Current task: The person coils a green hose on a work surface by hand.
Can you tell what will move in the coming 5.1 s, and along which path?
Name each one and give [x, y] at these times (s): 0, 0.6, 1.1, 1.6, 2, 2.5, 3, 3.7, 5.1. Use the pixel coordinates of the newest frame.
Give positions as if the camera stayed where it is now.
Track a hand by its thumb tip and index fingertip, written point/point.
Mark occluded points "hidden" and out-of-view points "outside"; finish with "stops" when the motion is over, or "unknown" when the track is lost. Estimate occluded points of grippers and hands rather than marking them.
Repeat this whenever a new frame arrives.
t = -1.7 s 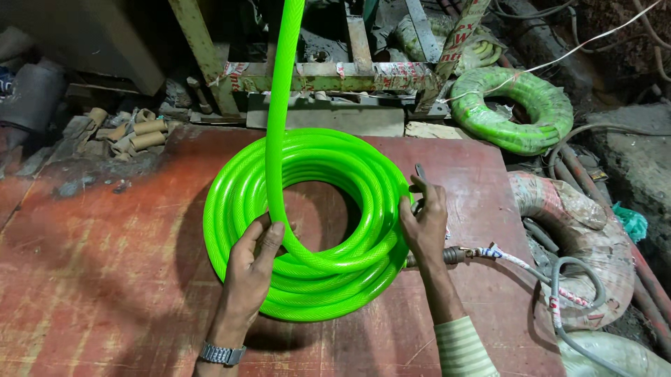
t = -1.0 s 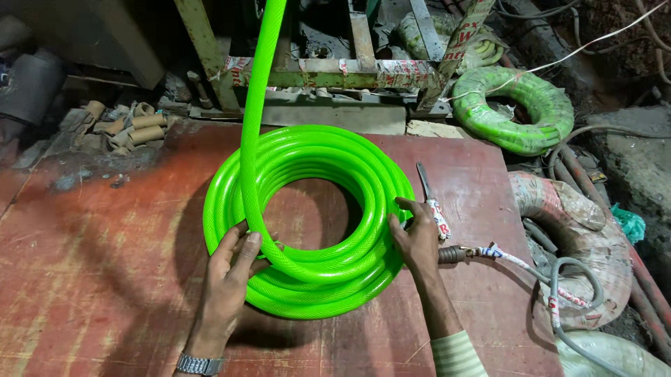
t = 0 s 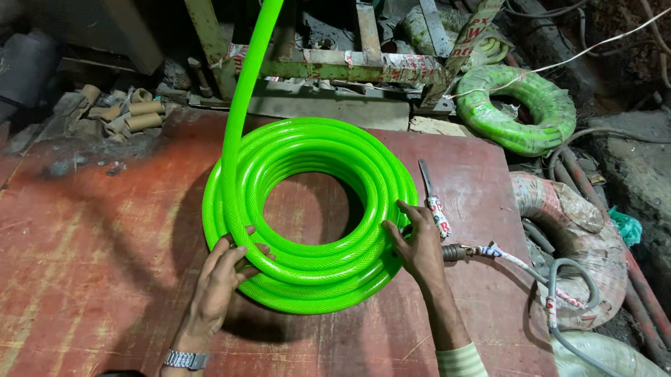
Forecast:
bright green braided hose: [311, 160] [309, 160] [304, 161] [300, 161] [299, 160] [296, 158] [296, 154] [294, 155] [302, 156]
left hand: [243, 250]/[253, 230] [219, 204]/[225, 194] [223, 209]/[217, 193] [231, 208]/[216, 177] [230, 207]/[229, 182] [230, 195]/[229, 180] [231, 196]/[229, 178] [231, 196]/[233, 176] [230, 195]/[235, 177]
right hand: [386, 223]/[400, 201] [352, 255]/[355, 246] [341, 275]/[345, 271] [298, 287]/[300, 273] [297, 283]/[289, 270] [291, 136]/[294, 124] unknown

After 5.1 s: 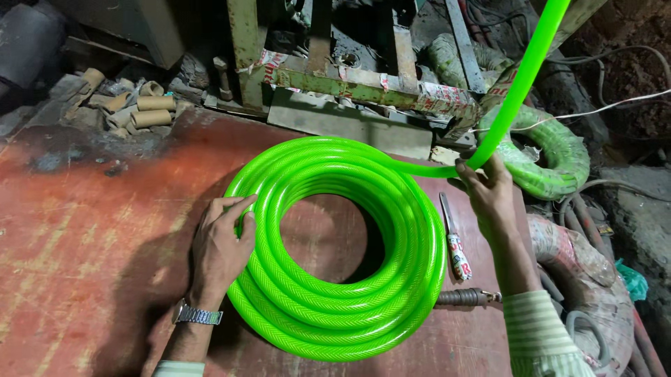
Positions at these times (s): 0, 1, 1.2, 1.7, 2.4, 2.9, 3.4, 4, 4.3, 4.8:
bright green braided hose: [331, 181] [336, 181] [337, 182] [343, 183] [344, 184] [343, 185] [335, 185] [363, 191] stops
left hand: [249, 216]/[256, 195] [257, 180]/[266, 165] [276, 166]/[288, 154] [276, 163]/[289, 154] [259, 189]/[264, 175] [276, 195]/[279, 179] [498, 191]/[476, 140] [442, 193]/[426, 173] [412, 219]/[405, 200] [406, 258]/[405, 243]
right hand: [456, 166]/[463, 151] [458, 174]/[461, 178] [470, 176]/[473, 167] [458, 201]/[465, 188] [435, 238]/[436, 222] [436, 252]/[434, 223] [434, 259]/[433, 222] [434, 261]/[431, 221] [448, 253]/[437, 223] [433, 256]/[442, 237]

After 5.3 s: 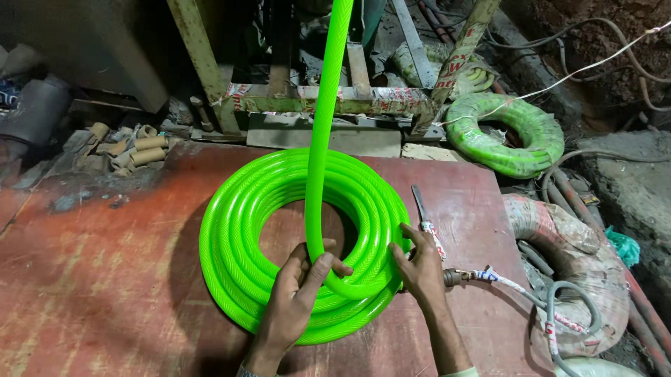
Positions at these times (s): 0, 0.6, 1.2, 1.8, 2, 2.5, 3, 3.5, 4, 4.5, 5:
bright green braided hose: [307, 188] [306, 189] [304, 188] [302, 188] [301, 188] [301, 187] [300, 187] [296, 187] stops
left hand: [327, 258]/[334, 246] [315, 281]/[324, 274] [300, 280]/[319, 296] [262, 265]/[264, 247] [254, 268]/[236, 223] [225, 259]/[232, 244] [219, 252]/[207, 216] [202, 233]/[210, 220] [207, 234]/[206, 219] [209, 237]/[208, 207] [215, 227]/[213, 204]
right hand: [393, 245]/[403, 224] [387, 254]/[404, 228] [381, 265]/[403, 231] [358, 315]/[355, 296] [353, 317]/[348, 303] [353, 320]/[345, 310] [337, 332]/[341, 309] [306, 328]/[307, 318] [309, 329]/[295, 311] [299, 334]/[281, 312] [292, 335]/[270, 311]

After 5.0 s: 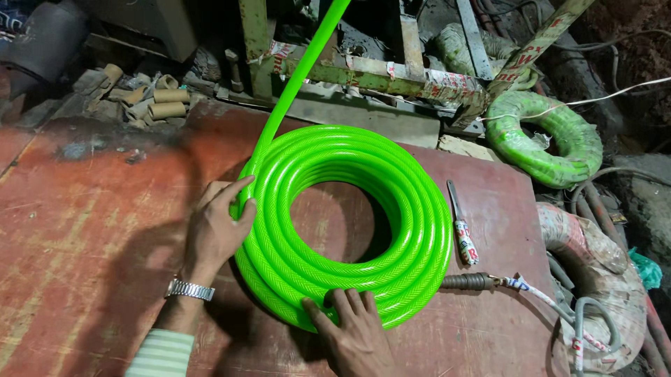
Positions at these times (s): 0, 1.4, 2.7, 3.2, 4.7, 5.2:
right hand: [324, 326]/[304, 298] outside [460, 102]/[467, 93] [443, 129]/[450, 116] [422, 180]/[431, 170] [470, 167]/[479, 149]

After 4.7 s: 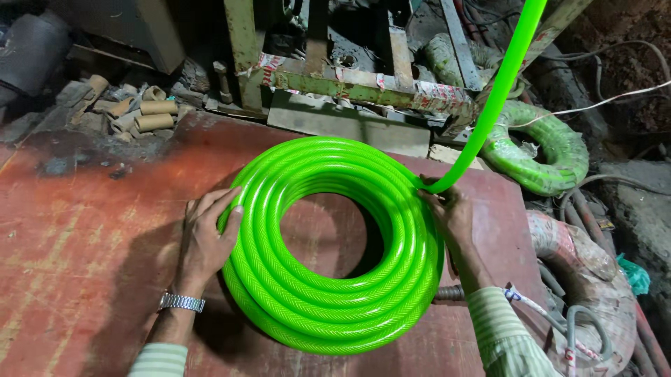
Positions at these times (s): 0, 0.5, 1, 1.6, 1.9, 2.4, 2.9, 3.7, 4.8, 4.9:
bright green braided hose: [332, 180] [338, 182] [344, 182] [345, 183] [365, 190] [390, 197] [368, 189] [362, 187] stops
left hand: [239, 210]/[241, 187] [240, 220]/[240, 192] [239, 232]/[238, 206] [309, 199]/[312, 182] [436, 136]/[420, 107] [483, 114]/[450, 88] [408, 139]/[397, 127] [377, 203]/[370, 186] [397, 279]/[400, 263] [397, 286]/[400, 267]
right hand: [413, 190]/[422, 181] [460, 180]/[469, 161] [463, 211]/[475, 197] [438, 237]/[451, 221] [442, 244]/[445, 227] [436, 249]/[431, 230] [437, 253]/[433, 234] [431, 235]/[450, 223] [442, 257]/[447, 231] [441, 256]/[446, 231]

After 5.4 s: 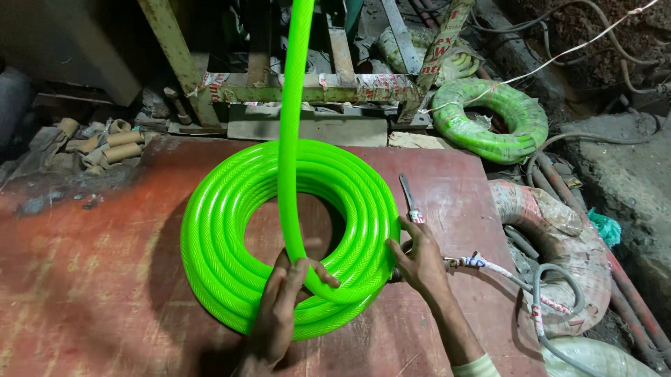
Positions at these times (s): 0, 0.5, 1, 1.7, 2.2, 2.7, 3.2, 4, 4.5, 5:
left hand: [302, 261]/[320, 245] [290, 264]/[262, 219] [268, 281]/[274, 255] [242, 284]/[253, 277] [220, 270]/[225, 254] [207, 263]/[196, 253] [185, 251]/[192, 252] [180, 256]/[184, 260] [188, 261]/[173, 240] [190, 258]/[166, 220]
right hand: [390, 240]/[402, 216] [382, 264]/[392, 252] [374, 315]/[350, 302] [345, 329]/[327, 314] [347, 332]/[328, 315] [302, 342]/[281, 326] [317, 332]/[308, 321] [374, 309]/[364, 292] [261, 355]/[248, 330] [238, 363]/[227, 338]

